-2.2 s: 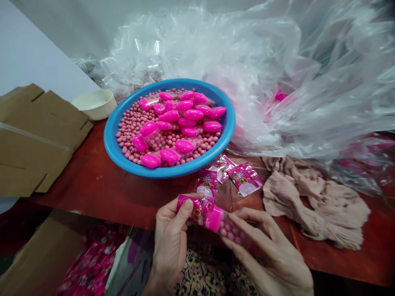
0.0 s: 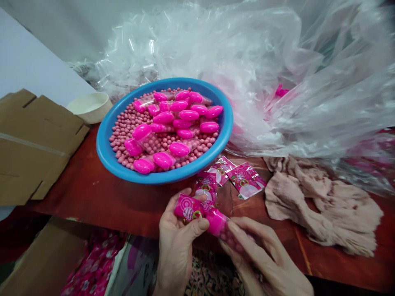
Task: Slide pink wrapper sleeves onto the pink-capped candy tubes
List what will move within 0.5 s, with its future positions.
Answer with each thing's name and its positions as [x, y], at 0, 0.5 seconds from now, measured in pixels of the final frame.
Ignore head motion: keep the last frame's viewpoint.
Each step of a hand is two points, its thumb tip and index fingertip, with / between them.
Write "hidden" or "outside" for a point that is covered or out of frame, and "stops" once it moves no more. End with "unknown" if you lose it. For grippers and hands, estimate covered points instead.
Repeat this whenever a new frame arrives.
pink printed wrapper sleeve: [192, 211] [200, 208]
left hand: [209, 215]/[190, 191] [208, 208]/[208, 201]

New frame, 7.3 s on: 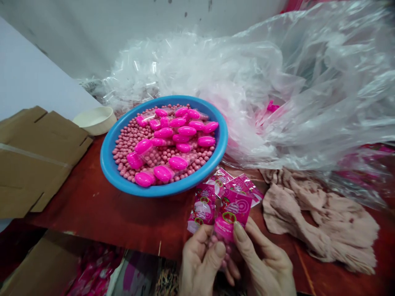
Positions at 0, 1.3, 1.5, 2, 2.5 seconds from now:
clear candy tube with pink cap: [220, 244] [221, 239] [217, 235] [223, 240] [210, 235]
pink printed wrapper sleeve: [233, 214] [231, 207] [228, 206] [233, 210] [229, 213]
left hand: [225, 239]/[229, 239] [218, 223]/[224, 224] [215, 226]/[218, 220] [213, 222]/[222, 219] [213, 222]/[215, 228]

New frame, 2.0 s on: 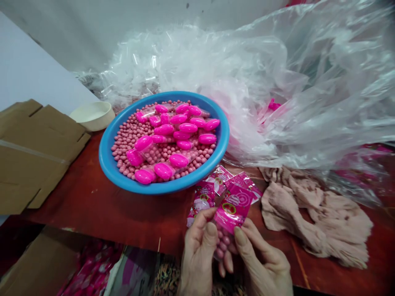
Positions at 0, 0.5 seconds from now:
clear candy tube with pink cap: [223, 237] [211, 232]
left hand: [214, 219]/[222, 216] [214, 220]/[215, 225]
right hand: [231, 232]/[231, 226] [215, 227]/[212, 221]

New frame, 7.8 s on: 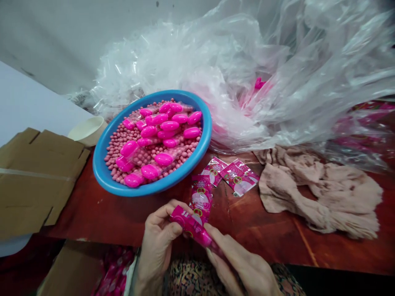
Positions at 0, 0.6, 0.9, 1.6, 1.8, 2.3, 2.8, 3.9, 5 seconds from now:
clear candy tube with pink cap: [213, 246] [211, 251] [211, 242] [241, 206] [243, 204] [246, 208] [246, 208] [246, 208] [236, 235]
pink printed wrapper sleeve: [186, 221] [186, 232] [183, 224] [183, 219] [189, 223] [201, 236] [184, 225] [196, 227] [201, 197]
left hand: [186, 218]/[187, 218] [180, 210]/[185, 219] [179, 209]/[185, 214] [176, 206]/[177, 206] [182, 209]/[185, 211] [195, 217]/[197, 221] [177, 210]/[178, 212] [191, 214]/[192, 216] [194, 190]/[197, 192]
right hand: [218, 253]/[208, 222] [212, 247]/[199, 229] [215, 254]/[206, 225] [243, 209]/[242, 190] [233, 219]/[231, 199] [227, 241]/[211, 223] [205, 241]/[208, 236] [214, 231]/[198, 216] [226, 243]/[225, 223]

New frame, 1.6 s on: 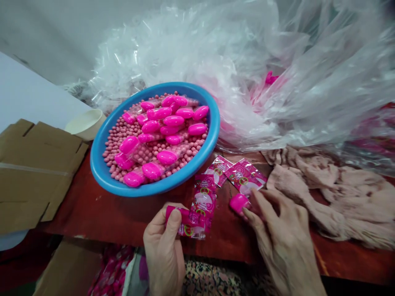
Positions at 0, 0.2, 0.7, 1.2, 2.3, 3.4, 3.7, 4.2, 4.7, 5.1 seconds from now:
clear candy tube with pink cap: [248, 210] [252, 209] [256, 213] [256, 213] [256, 213] [245, 242] [228, 268] [217, 286] [272, 251] [270, 251]
pink printed wrapper sleeve: [186, 223] [193, 227] [207, 242] [188, 230] [201, 231] [206, 200] [232, 211] [218, 224] [228, 221] [233, 222]
left hand: [179, 208]/[181, 208] [187, 212]/[189, 213] [199, 221]/[201, 225] [181, 213]/[182, 215] [195, 218]/[196, 219] [199, 192]/[201, 193] [224, 197]/[228, 211] [207, 211]/[213, 215] [215, 206]/[221, 207] [225, 206]/[225, 209]
right hand: [252, 214]/[250, 192] [241, 224]/[239, 203] [234, 247]/[217, 227] [211, 247]/[214, 242] [220, 236]/[204, 220] [233, 251]/[233, 229] [217, 279]/[212, 243] outside/[206, 256] [261, 253]/[270, 227] [256, 251]/[260, 227]

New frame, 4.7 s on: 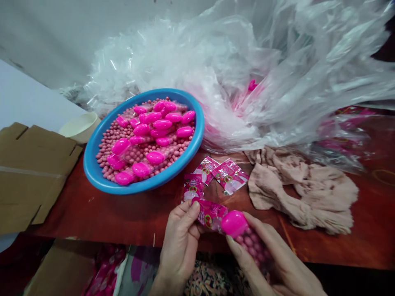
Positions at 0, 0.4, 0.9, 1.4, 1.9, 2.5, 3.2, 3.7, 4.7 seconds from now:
clear candy tube with pink cap: [244, 237] [245, 238] [241, 238] [242, 237] [246, 233] [240, 234] [225, 224] [224, 223] [219, 223]
pink printed wrapper sleeve: [210, 214] [213, 213] [209, 215] [209, 211] [213, 205] [211, 205] [203, 197] [208, 195] [202, 196]
left hand: [200, 200]/[204, 201] [207, 200]/[207, 203] [204, 200]/[203, 200] [207, 204]/[199, 197] [230, 218]/[227, 215] [223, 219]/[217, 210] [220, 208]/[220, 213] [213, 206]/[219, 213] [216, 209]/[217, 216]
right hand: [237, 240]/[244, 216] [235, 239]/[238, 218] [231, 241]/[231, 216] [230, 240]/[231, 216] [232, 236]/[235, 216] [226, 237]/[230, 206] [226, 231]/[232, 201] [228, 226]/[228, 206] [220, 228]/[219, 205]

